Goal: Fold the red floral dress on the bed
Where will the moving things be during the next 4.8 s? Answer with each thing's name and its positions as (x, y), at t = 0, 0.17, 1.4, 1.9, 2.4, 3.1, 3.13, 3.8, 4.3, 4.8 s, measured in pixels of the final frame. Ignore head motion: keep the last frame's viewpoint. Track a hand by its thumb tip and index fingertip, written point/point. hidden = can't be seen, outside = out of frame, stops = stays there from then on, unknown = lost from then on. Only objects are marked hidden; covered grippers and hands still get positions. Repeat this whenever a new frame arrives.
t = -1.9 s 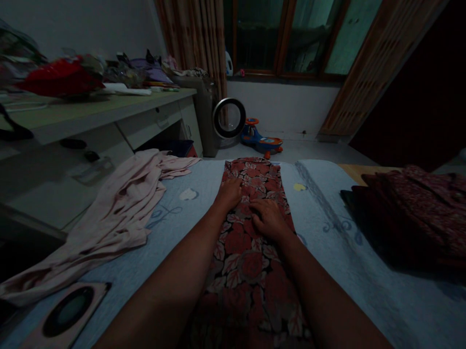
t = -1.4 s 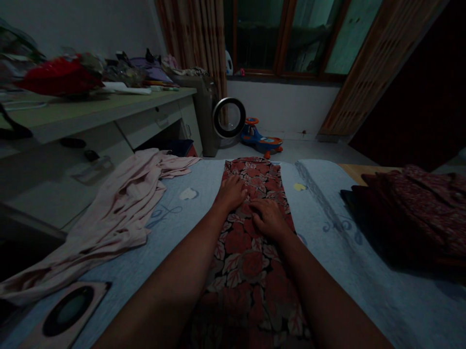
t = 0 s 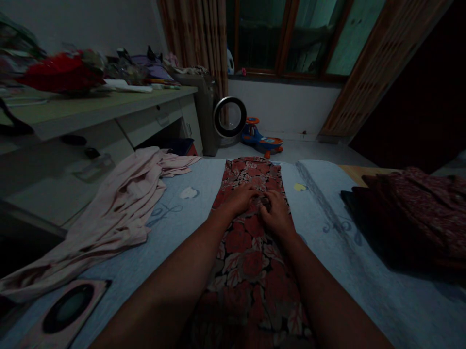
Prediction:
right hand: (262, 206)/(260, 195) (265, 206)/(263, 201) (258, 210)/(257, 213) (257, 212)/(255, 214) (259, 212)/(259, 218) (258, 212)/(257, 217) (258, 212)/(257, 217) (263, 206)/(258, 205) (263, 207)/(264, 194) (263, 208)/(264, 196)

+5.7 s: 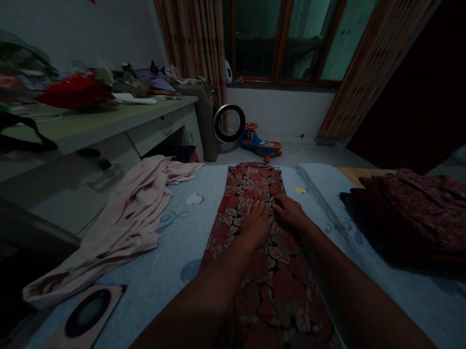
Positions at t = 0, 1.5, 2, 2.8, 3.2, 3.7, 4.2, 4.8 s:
right hand: (273, 206)/(270, 198) (266, 187)/(265, 181) (263, 185)/(264, 177) (264, 191)/(264, 188) (263, 193)/(263, 183) (263, 195)/(263, 191) (264, 193)/(261, 187) (264, 194)/(260, 188)

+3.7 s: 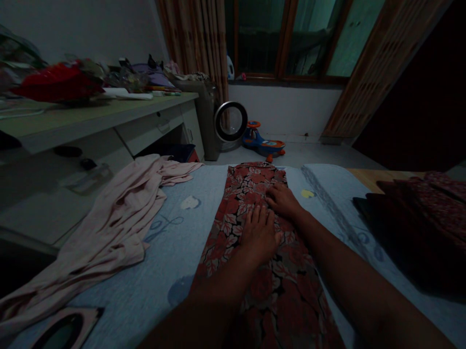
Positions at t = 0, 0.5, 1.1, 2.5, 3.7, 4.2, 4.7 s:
right hand: (266, 199)/(266, 194) (267, 197)/(264, 190) (267, 198)/(263, 191) (248, 191)/(240, 194) (237, 196)/(229, 192) (234, 196)/(234, 184) (237, 198)/(231, 191)

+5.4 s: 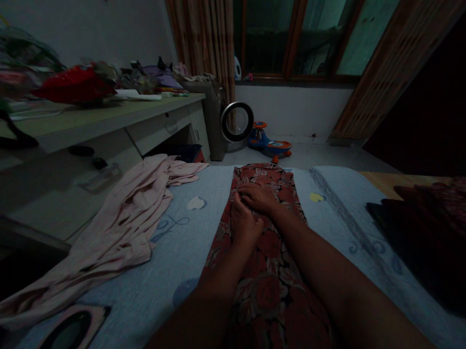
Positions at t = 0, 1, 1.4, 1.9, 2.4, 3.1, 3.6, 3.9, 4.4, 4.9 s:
left hand: (256, 219)/(240, 192) (255, 219)/(239, 192) (255, 219)/(239, 193) (255, 219)/(246, 200) (258, 220)/(255, 212) (264, 220)/(251, 206) (265, 221)/(251, 205) (264, 221)/(251, 205) (264, 220)/(249, 204) (266, 220)/(256, 204)
right hand: (243, 197)/(236, 193) (243, 198)/(236, 193) (241, 197)/(242, 184) (245, 200)/(241, 191) (252, 192)/(249, 185) (255, 191)/(249, 187) (249, 197)/(244, 190) (253, 192)/(247, 188) (252, 195)/(250, 192) (256, 188)/(252, 189)

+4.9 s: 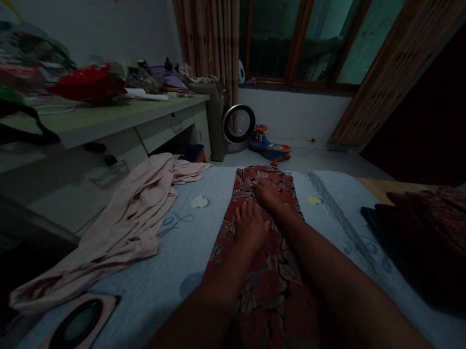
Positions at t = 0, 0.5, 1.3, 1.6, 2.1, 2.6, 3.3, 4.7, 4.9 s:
red floral dress: (267, 240) (265, 242) (268, 248) (270, 250) (270, 258) (271, 266) (272, 277) stops
left hand: (266, 220)/(257, 205) (275, 229)/(273, 223) (278, 232)/(274, 221) (277, 232)/(275, 221) (275, 316)/(278, 296) (273, 338)/(276, 304) outside/(284, 342) outside/(273, 333) outside/(269, 313)
right hand: (257, 189)/(254, 190) (272, 203)/(272, 196) (288, 252)/(282, 235) (299, 293)/(289, 267) (294, 326)/(284, 291) outside/(283, 327) outside/(283, 348) outside outside

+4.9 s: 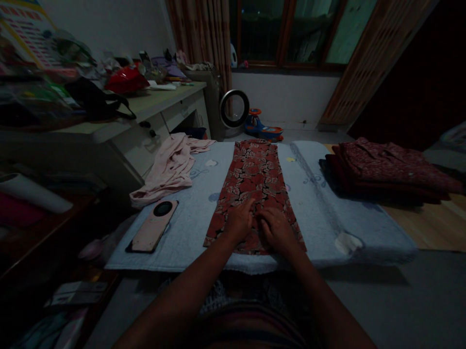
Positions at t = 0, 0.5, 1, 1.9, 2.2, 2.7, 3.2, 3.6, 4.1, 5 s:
left hand: (248, 213)/(255, 200) (249, 215)/(257, 206) (236, 222)/(238, 207) (239, 218)/(243, 216) (246, 217)/(251, 209) (248, 213)/(255, 208) (254, 219)/(259, 209) (251, 219)/(260, 210) (255, 220)/(263, 216) (256, 221)/(262, 215)
right hand: (263, 221)/(255, 214) (257, 226)/(252, 208) (257, 225)/(253, 210) (257, 226)/(253, 210) (257, 225)/(253, 209) (257, 226)/(253, 210) (260, 225)/(253, 213) (264, 222)/(257, 217) (265, 225)/(258, 216) (290, 229)/(278, 221)

